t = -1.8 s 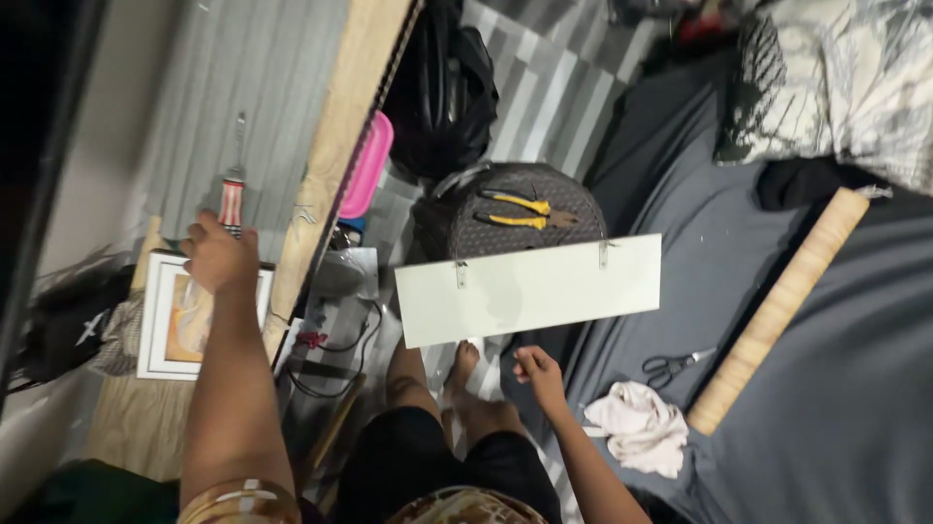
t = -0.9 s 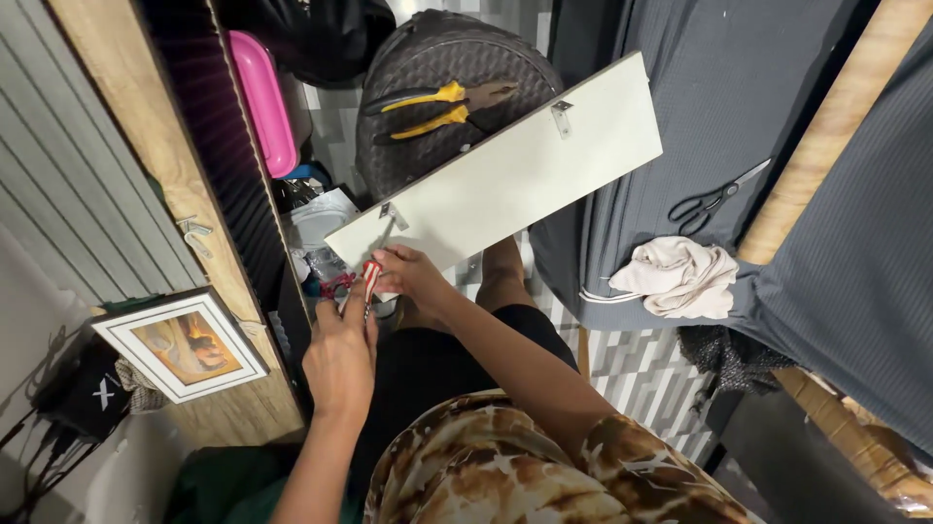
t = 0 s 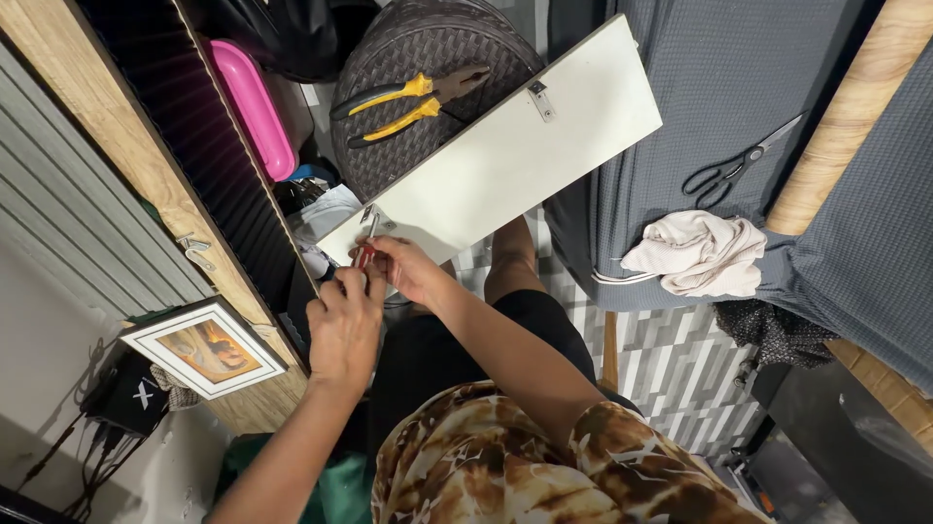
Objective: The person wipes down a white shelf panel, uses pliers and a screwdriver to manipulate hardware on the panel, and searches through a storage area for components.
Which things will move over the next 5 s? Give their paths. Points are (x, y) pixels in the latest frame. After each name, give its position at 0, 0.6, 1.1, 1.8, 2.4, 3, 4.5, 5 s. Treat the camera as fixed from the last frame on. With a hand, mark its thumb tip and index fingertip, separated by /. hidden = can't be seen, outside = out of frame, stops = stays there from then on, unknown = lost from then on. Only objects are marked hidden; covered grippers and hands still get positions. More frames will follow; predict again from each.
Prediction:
screwdriver with stars-and-stripes handle: (363, 258) (348, 261) (366, 250) (359, 248) (356, 245) (346, 251) (354, 250) (341, 240)
left hand: (352, 298)/(358, 267) (347, 294)/(326, 272) (364, 271)/(364, 261) (343, 272)/(351, 258) (353, 254)/(346, 250) (331, 284)/(348, 255) (347, 271)/(356, 268) (357, 245)/(340, 226)
right hand: (377, 240)/(360, 243) (415, 233)/(392, 192) (419, 226)/(389, 191) (420, 227)/(391, 191) (418, 225)/(391, 191) (354, 257)/(344, 236) (348, 260)/(349, 239) (351, 246)/(351, 230)

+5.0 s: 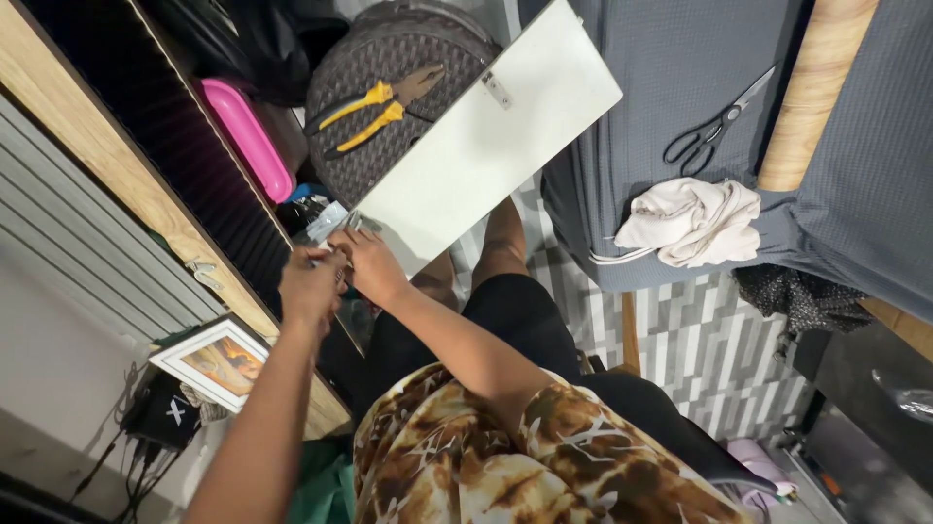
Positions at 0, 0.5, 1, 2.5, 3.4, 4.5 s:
left hand: (340, 262)/(324, 245) (324, 276)/(338, 265) (345, 267)/(325, 260) (349, 255)/(333, 252) (348, 281)/(330, 254) (318, 262)/(334, 265)
right hand: (339, 262)/(336, 247) (337, 263)/(333, 245) (345, 262)/(336, 246) (336, 255)/(335, 236) (338, 268)/(335, 254) (321, 252)/(332, 251)

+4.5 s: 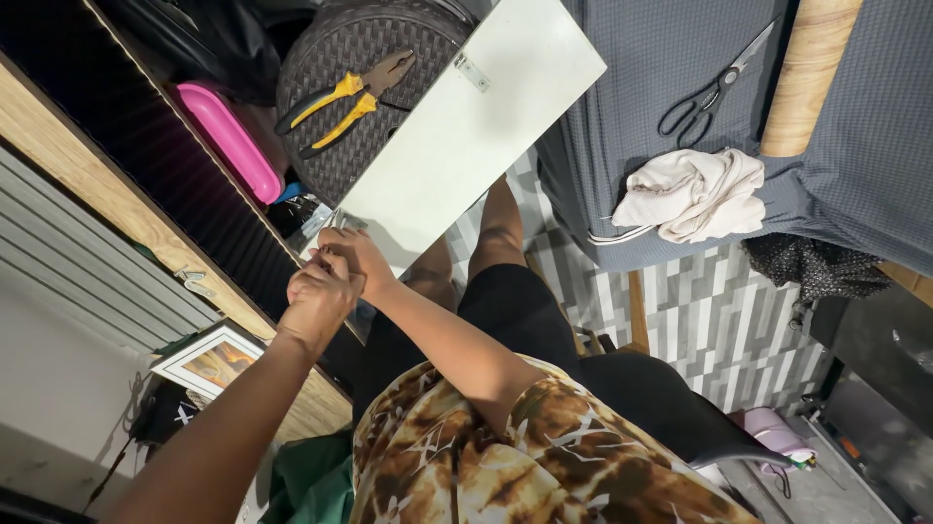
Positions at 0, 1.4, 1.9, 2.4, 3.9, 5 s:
left hand: (310, 264)/(326, 267) (322, 265)/(308, 259) (316, 266)/(331, 250) (339, 274)/(320, 269) (326, 260)/(302, 247) (323, 268)/(294, 243)
right hand: (314, 254)/(326, 253) (328, 266)/(323, 253) (318, 251)/(317, 241) (326, 269)/(323, 255) (315, 250)/(314, 228) (330, 252)/(316, 226)

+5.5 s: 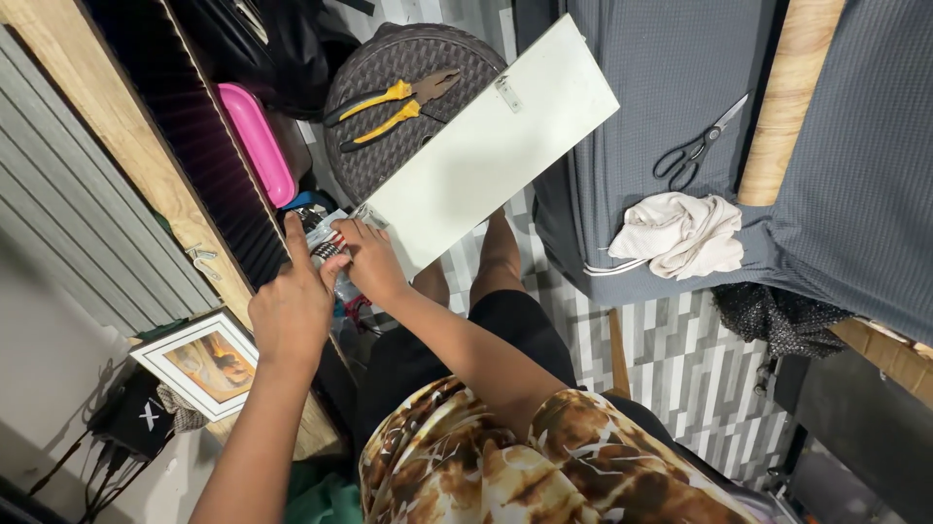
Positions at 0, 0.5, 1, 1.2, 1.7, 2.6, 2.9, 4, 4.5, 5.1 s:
screwdriver with stars-and-stripes handle: (334, 246) (342, 257) (344, 253) (336, 259) (348, 275) (363, 267) (366, 267) (367, 266) (368, 264) (366, 276)
left hand: (343, 266)/(290, 224) (352, 282)/(332, 225) (340, 283)/(318, 262) (333, 292)/(311, 274) (353, 308)/(335, 285) (365, 305)/(353, 284) (368, 309)/(358, 285) (363, 313)/(364, 289) (355, 289)/(372, 272) (362, 307)/(370, 276)
right hand: (342, 258)/(335, 226) (347, 256)/(338, 225) (380, 225)/(381, 211) (380, 218)/(384, 212) (401, 218)/(402, 213) (375, 244)/(365, 252) (378, 245)/(368, 253) (377, 248)/(365, 256) (377, 246)/(368, 254) (373, 252)/(364, 261)

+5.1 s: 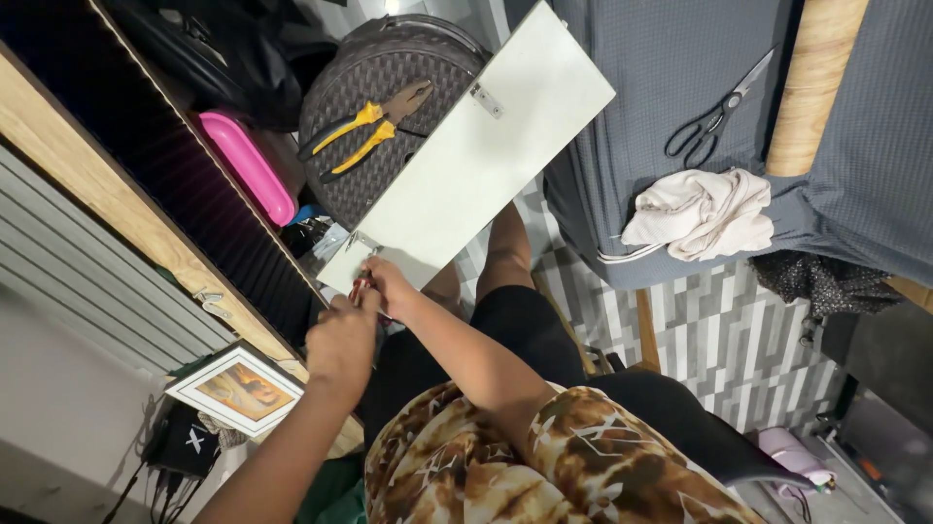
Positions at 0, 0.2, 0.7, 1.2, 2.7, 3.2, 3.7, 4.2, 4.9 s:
screwdriver with stars-and-stripes handle: (360, 287) (365, 286) (365, 285) (355, 281) (353, 282) (357, 277) (359, 290) (360, 274) (365, 264)
left hand: (353, 323)/(359, 291) (354, 317)/(363, 296) (368, 314)/(373, 298) (362, 294)/(353, 285) (350, 294)/(334, 278) (354, 311)/(362, 291) (359, 303)/(342, 294) (367, 313)/(369, 285) (360, 288)/(365, 275)
right hand: (369, 259)/(361, 268) (369, 255)/(364, 266) (369, 258)/(362, 264) (364, 251)/(356, 260) (358, 250)/(351, 261) (356, 251)/(353, 262) (361, 246)/(354, 257) stops

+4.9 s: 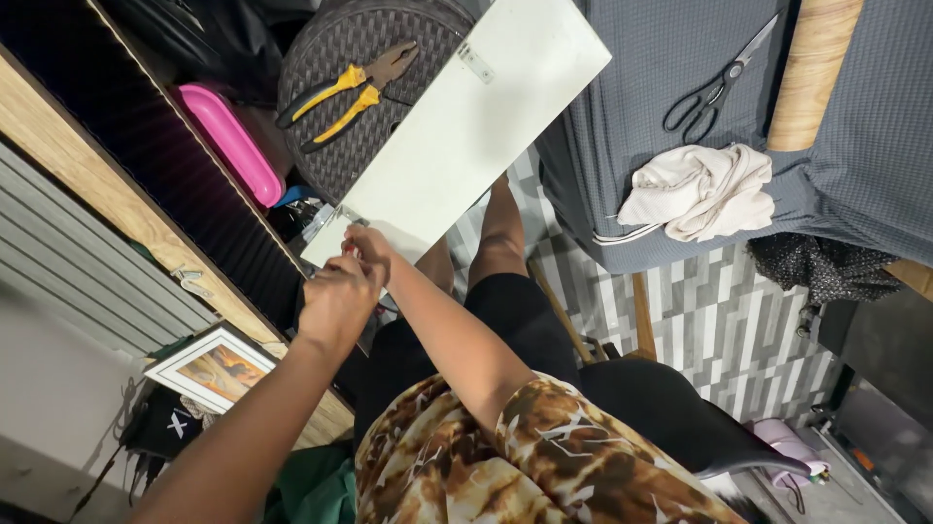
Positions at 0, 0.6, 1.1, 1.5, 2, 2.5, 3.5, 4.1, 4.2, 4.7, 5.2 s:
screwdriver with stars-and-stripes handle: (351, 252) (352, 275) (350, 271) (352, 266) (350, 273) (357, 271) (343, 271) (349, 263) (353, 272) (353, 270) (354, 279)
left hand: (343, 276)/(348, 263) (351, 303)/(335, 277) (345, 293)/(330, 284) (333, 316)/(346, 290) (339, 295)/(321, 288) (340, 313)/(345, 299) (332, 280)/(309, 278) (322, 279)/(321, 283) (323, 289)/(326, 292) (336, 300)/(303, 290) (343, 305)/(305, 286)

